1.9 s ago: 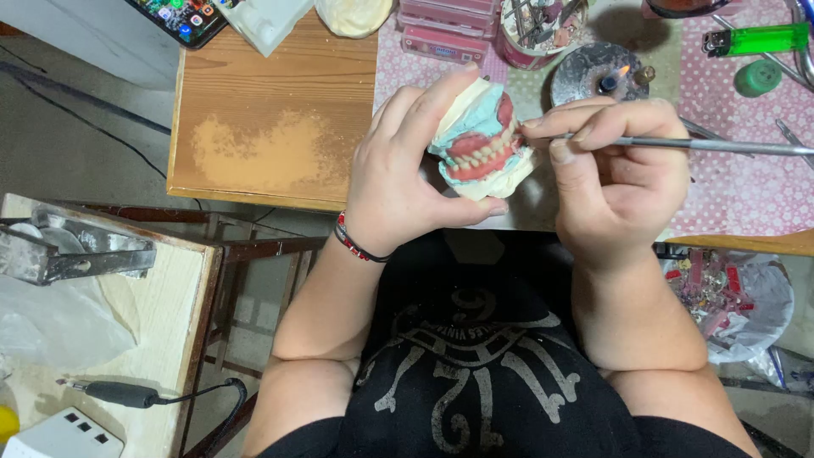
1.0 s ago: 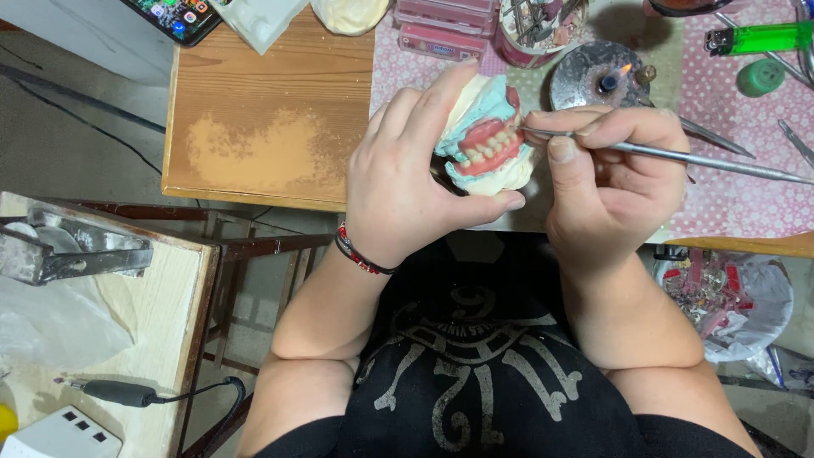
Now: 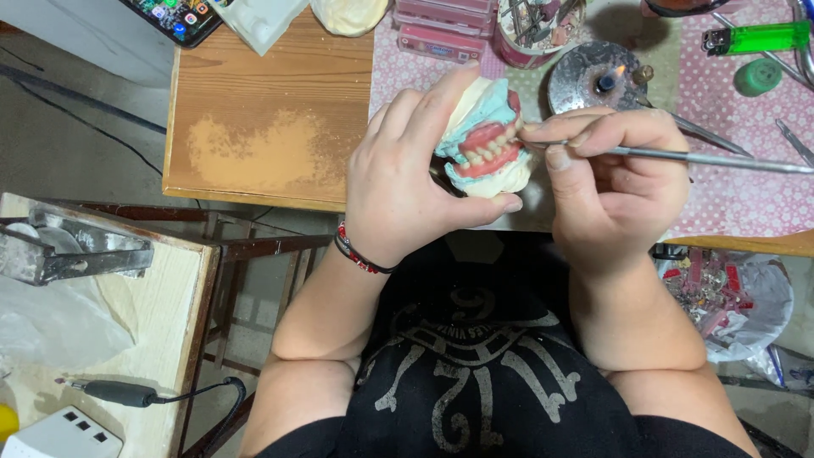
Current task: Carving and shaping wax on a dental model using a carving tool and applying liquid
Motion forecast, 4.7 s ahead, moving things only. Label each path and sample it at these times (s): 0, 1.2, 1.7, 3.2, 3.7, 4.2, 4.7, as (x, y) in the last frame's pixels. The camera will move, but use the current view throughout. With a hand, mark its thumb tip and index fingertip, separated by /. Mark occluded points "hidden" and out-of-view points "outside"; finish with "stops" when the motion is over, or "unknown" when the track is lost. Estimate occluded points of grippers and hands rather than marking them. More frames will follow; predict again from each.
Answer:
metal wax carving tool: (674, 155) (675, 183) (679, 176) (681, 161) (678, 148) (693, 106) (700, 107)
right hand: (558, 139)/(587, 147) (560, 140)/(578, 158) (566, 136)/(581, 153) (562, 133)/(584, 146) (557, 134)/(588, 139) (595, 115)/(631, 109) (592, 127)/(623, 116)

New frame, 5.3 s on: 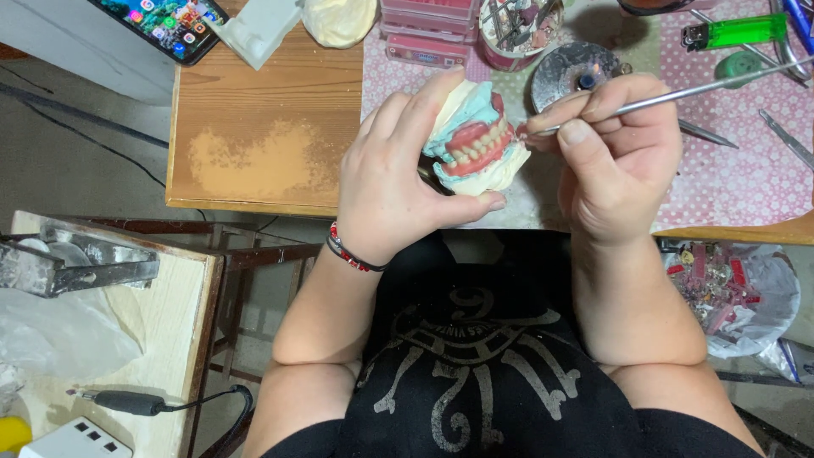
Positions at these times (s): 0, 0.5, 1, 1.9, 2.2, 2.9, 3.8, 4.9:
dental model with wax dentures: (477, 140) (479, 140) (481, 141) (493, 143) (492, 142) (463, 152) (501, 137) (493, 149)
metal wax carving tool: (669, 97) (673, 96) (693, 120) (697, 122) (710, 128) (774, 219) (756, 192) (640, 180)
small translucent bottle with nozzle cap: hidden hidden hidden hidden hidden hidden outside (610, 191)
left hand: (502, 205)/(456, 75) (503, 206)/(457, 78) (509, 204)/(464, 78) (511, 206)/(478, 80) (514, 206)/(479, 79) (461, 226)/(460, 85) (475, 183)/(521, 70) (455, 182)/(508, 88)
right hand: (568, 123)/(599, 112) (575, 124)/(605, 111) (587, 134)/(621, 123) (565, 131)/(594, 126) (594, 129)/(623, 128) (733, 149)/(713, 143) (664, 184)/(760, 136) (544, 207)/(602, 148)

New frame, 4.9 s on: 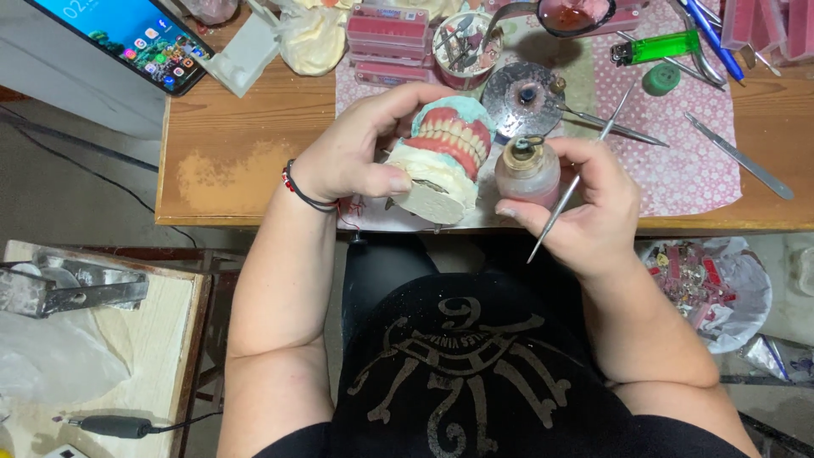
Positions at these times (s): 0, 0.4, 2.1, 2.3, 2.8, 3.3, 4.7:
dental model with wax dentures: (444, 153) (438, 149) (442, 156) (444, 166) (429, 162) (436, 150) (429, 142)
metal wax carving tool: (579, 176) (578, 178) (583, 185) (587, 183) outside hidden (553, 147)
small translucent bottle with nozzle cap: (528, 176) (531, 176) (543, 186) (552, 183) outside (774, 114) hidden
left hand: (410, 181)/(456, 101) (399, 172)/(450, 92) (422, 216)/(426, 97) (416, 230)/(430, 102) (424, 222)/(415, 116) (430, 206)/(420, 104) (429, 198)/(412, 91)
right hand: (500, 205)/(544, 150) (499, 207)/(545, 150) (510, 213)/(543, 165) (516, 213)/(551, 161) (806, 125)/outside unknown

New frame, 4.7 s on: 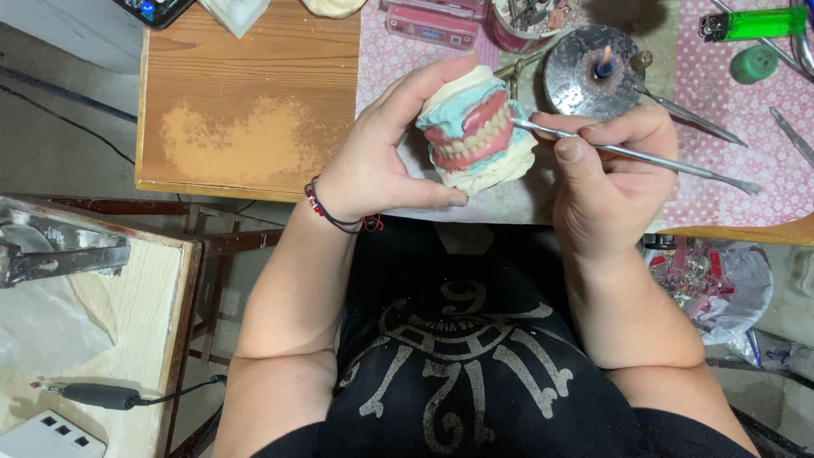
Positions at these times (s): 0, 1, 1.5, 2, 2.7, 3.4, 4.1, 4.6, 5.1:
dental model with wax dentures: (477, 131) (468, 132) (468, 136) (470, 137) (481, 136) (485, 142) (474, 119) (483, 116) (475, 119)
metal wax carving tool: (636, 155) (622, 178) (614, 189) (614, 188) (607, 205) (616, 213) outside hidden hidden
left hand: (468, 197)/(465, 64) (466, 200)/(455, 59) (466, 204)/(460, 64) (466, 204)/(464, 68) (478, 206)/(476, 68) (497, 211)/(487, 70) (491, 190)/(454, 59) (504, 190)/(457, 58) (488, 204)/(448, 54)
right hand: (564, 139)/(597, 139) (560, 159)/(595, 157) (553, 173)/(587, 170) (553, 175)/(588, 171) (554, 185)/(590, 186) (566, 193)/(597, 197) (787, 54)/outside unknown

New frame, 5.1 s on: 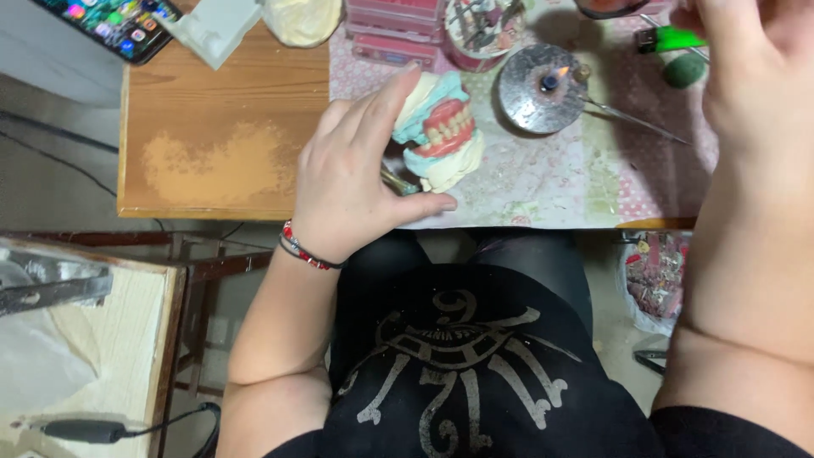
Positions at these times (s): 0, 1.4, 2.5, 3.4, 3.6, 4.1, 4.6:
metal wax carving tool: hidden (597, 130) (585, 146) (582, 167) (585, 162) (586, 147) (593, 124)
right hand: outside (507, 120)/(539, 126) (496, 123)/(523, 130) (492, 127)/(512, 145) (494, 124)/(515, 142) (497, 117)/(522, 132) (506, 109)/(537, 116)

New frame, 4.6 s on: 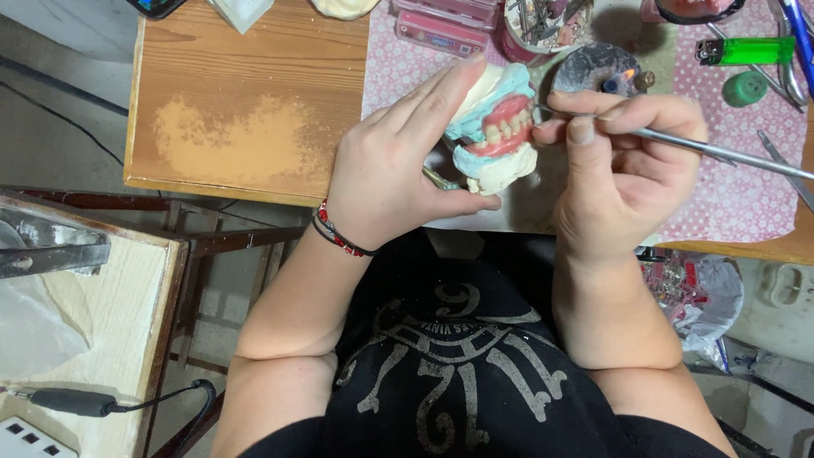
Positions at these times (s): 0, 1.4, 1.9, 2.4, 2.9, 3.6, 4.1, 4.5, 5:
metal wax carving tool: (687, 144) (666, 166) (671, 159) (668, 183) (678, 156) (687, 147) (727, 133) (759, 122) (797, 109)
right hand: (584, 116)/(618, 127) (559, 129)/(585, 138) (560, 128)/(589, 134) (563, 128)/(580, 145) (571, 125)/(598, 138) (578, 124)/(613, 135) outside unknown

